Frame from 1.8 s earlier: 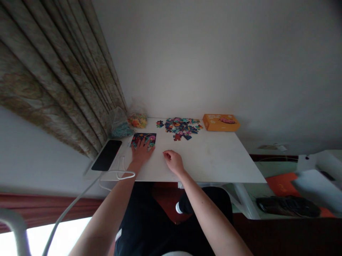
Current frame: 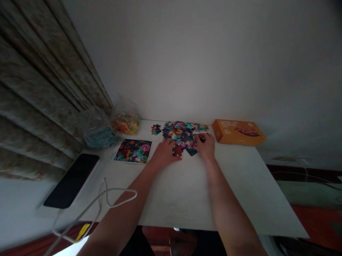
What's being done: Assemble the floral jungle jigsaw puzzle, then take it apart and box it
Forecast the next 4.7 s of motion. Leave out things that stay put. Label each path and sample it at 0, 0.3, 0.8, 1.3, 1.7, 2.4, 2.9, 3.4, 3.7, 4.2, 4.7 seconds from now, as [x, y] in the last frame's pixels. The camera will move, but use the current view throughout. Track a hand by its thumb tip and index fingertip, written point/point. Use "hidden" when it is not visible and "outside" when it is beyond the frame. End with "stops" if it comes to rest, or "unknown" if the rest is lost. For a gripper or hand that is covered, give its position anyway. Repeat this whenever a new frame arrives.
dark red puzzle piece: [177, 151] [177, 151] [161, 169] [159, 177] stops
blue and orange puzzle piece: hidden hidden hidden hidden hidden hidden [167, 139] [164, 143] [167, 151] [180, 168] [183, 169]
left hand: [180, 158]/[176, 146] [178, 157]/[176, 148] [159, 166]/[160, 164] [156, 171]/[158, 170] [156, 171]/[159, 170] [171, 142]/[169, 133] [169, 141]/[167, 141] [161, 148]/[165, 139] [161, 155]/[170, 148] [177, 169]/[184, 164] [179, 155]/[184, 148]
right hand: [196, 135]/[197, 136] [189, 137]/[189, 137] [186, 138]/[187, 136] [175, 131]/[183, 129] [183, 131]/[185, 127] [191, 135]/[193, 132] [189, 142]/[190, 138] [186, 144]/[188, 138] [196, 141]/[195, 134] [193, 142]/[192, 137] [189, 144]/[188, 140]

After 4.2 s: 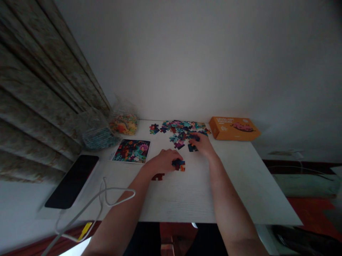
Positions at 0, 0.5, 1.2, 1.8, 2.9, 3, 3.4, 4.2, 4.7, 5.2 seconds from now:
blue and orange puzzle piece: [178, 165] [185, 170] stops
dark multicolored puzzle piece: hidden hidden hidden [178, 152] [175, 164] [175, 164] [175, 164] [175, 164] [175, 164] hidden
orange flower puzzle piece: hidden hidden hidden [201, 133] [178, 157] stops
navy blue puzzle piece: hidden hidden hidden hidden hidden hidden hidden [156, 125] [177, 148] [177, 152]
pink flower puzzle piece: [179, 144] [177, 142] [162, 143] stops
left hand: [176, 166]/[182, 161] [178, 152]/[182, 146] [188, 138]/[182, 133] [177, 157]/[179, 151] [167, 131]/[166, 124] [167, 130]/[166, 123] [166, 130]/[163, 123] [157, 124]/[157, 118] [178, 142]/[179, 140] [177, 153]/[181, 149]
right hand: [191, 140]/[190, 134] [187, 142]/[185, 138] [198, 130]/[199, 126] [197, 131]/[196, 126] [177, 156]/[179, 154] [176, 158]/[177, 152] [176, 165]/[175, 156] [192, 142]/[190, 135] [193, 137]/[191, 135] [191, 137]/[189, 137]

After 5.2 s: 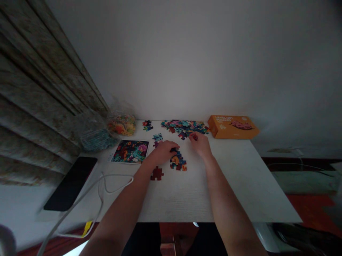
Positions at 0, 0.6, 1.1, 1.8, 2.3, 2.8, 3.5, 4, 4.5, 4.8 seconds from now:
navy blue puzzle piece: [175, 152] [172, 157] [167, 165] stops
red and teal puzzle piece: [172, 130] [172, 132] [172, 134] [174, 157] [175, 161] [175, 161] [175, 161] [175, 161] hidden hidden
orange and red puzzle piece: hidden hidden hidden hidden hidden hidden [193, 137] [183, 150] [177, 160] [178, 161]
left hand: [175, 153]/[180, 149] [176, 162]/[178, 162] [171, 152]/[171, 156] [174, 134]/[179, 129] [175, 130]/[176, 126] [185, 129]/[185, 125] [185, 125]/[186, 126] [168, 148]/[179, 145] [162, 131]/[162, 123] [162, 127]/[160, 122]
right hand: [190, 136]/[188, 136] [170, 134]/[173, 129] [171, 137]/[172, 136] [174, 161]/[172, 152] [179, 149]/[176, 147] [181, 146]/[178, 146] [188, 134]/[187, 135] [179, 144]/[178, 141] [175, 155]/[175, 153] [177, 150]/[176, 151]

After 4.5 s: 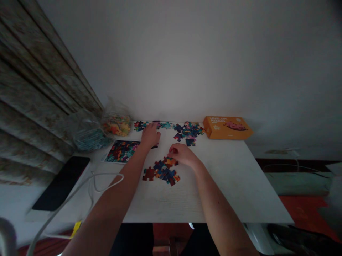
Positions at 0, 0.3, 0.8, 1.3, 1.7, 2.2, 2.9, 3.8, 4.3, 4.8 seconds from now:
red and green puzzle piece: hidden hidden hidden [161, 126] [160, 159] [157, 164] stops
left hand: [157, 132]/[158, 124] [157, 128]/[156, 123] [160, 131]/[159, 125] [162, 128]/[163, 126] [161, 160]/[164, 155] [166, 148]/[167, 148] [165, 152]/[162, 157] [167, 154]/[165, 158] stops
right hand: [169, 156]/[169, 154] [171, 151]/[171, 152] [172, 150]/[171, 150] [172, 149]/[172, 150] [176, 144]/[176, 145] [176, 143]/[176, 145] [174, 130]/[175, 126] [175, 135]/[177, 133] [172, 133]/[173, 129] [174, 127]/[174, 125]

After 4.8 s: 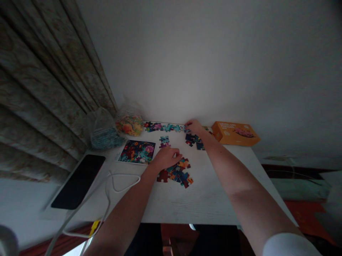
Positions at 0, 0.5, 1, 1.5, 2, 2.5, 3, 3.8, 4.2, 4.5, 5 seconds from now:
blue and orange puzzle piece: [186, 181] [186, 181] [186, 181] [186, 181] [186, 181] [186, 181] hidden hidden [187, 177] [188, 177] [194, 174]
teal patterned puzzle piece: [186, 129] [185, 148] [180, 159] [182, 157] [181, 161] hidden hidden hidden hidden hidden hidden
light turquoise puzzle piece: [164, 139] [164, 139] [170, 137] [176, 134] [165, 178] [167, 198] [168, 200] [171, 203] stops
left hand: [181, 155]/[177, 158] [166, 142]/[165, 139] [170, 141]/[166, 139] [173, 137]/[177, 130] [165, 170]/[168, 168] [165, 185]/[170, 185] [167, 183]/[169, 180] [170, 178]/[172, 168] [168, 178]/[171, 169] [168, 180]/[171, 170] [168, 180]/[171, 173]
right hand: [185, 129]/[184, 127] [183, 148]/[183, 143] [177, 165]/[176, 160] [175, 162]/[177, 157] [177, 152]/[179, 154] [180, 163]/[180, 158] [183, 176]/[183, 169] [180, 171]/[182, 160] [188, 172]/[188, 169] [184, 182]/[185, 171] [189, 178]/[193, 169]

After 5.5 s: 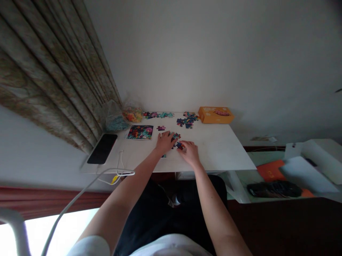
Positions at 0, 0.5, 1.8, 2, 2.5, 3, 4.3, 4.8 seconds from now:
blue and orange puzzle piece: [180, 146] [183, 144] [184, 143] [184, 143] [188, 142] [190, 141] [180, 145] [180, 146]
orange and teal puzzle piece: hidden hidden [176, 136] [176, 136] [178, 136] [179, 152] stops
left hand: [175, 140]/[174, 134] [169, 132]/[173, 130] [161, 146]/[161, 142] [168, 142]/[169, 138] [178, 137]/[176, 135] [177, 157]/[179, 152] [177, 157]/[178, 157] [177, 156]/[178, 157]
right hand: [178, 149]/[178, 143] [181, 148]/[181, 140] [183, 145]/[184, 139] [182, 145]/[184, 139] [188, 142]/[188, 138] [189, 142]/[190, 137] [180, 144]/[180, 141] [180, 146]/[178, 144]

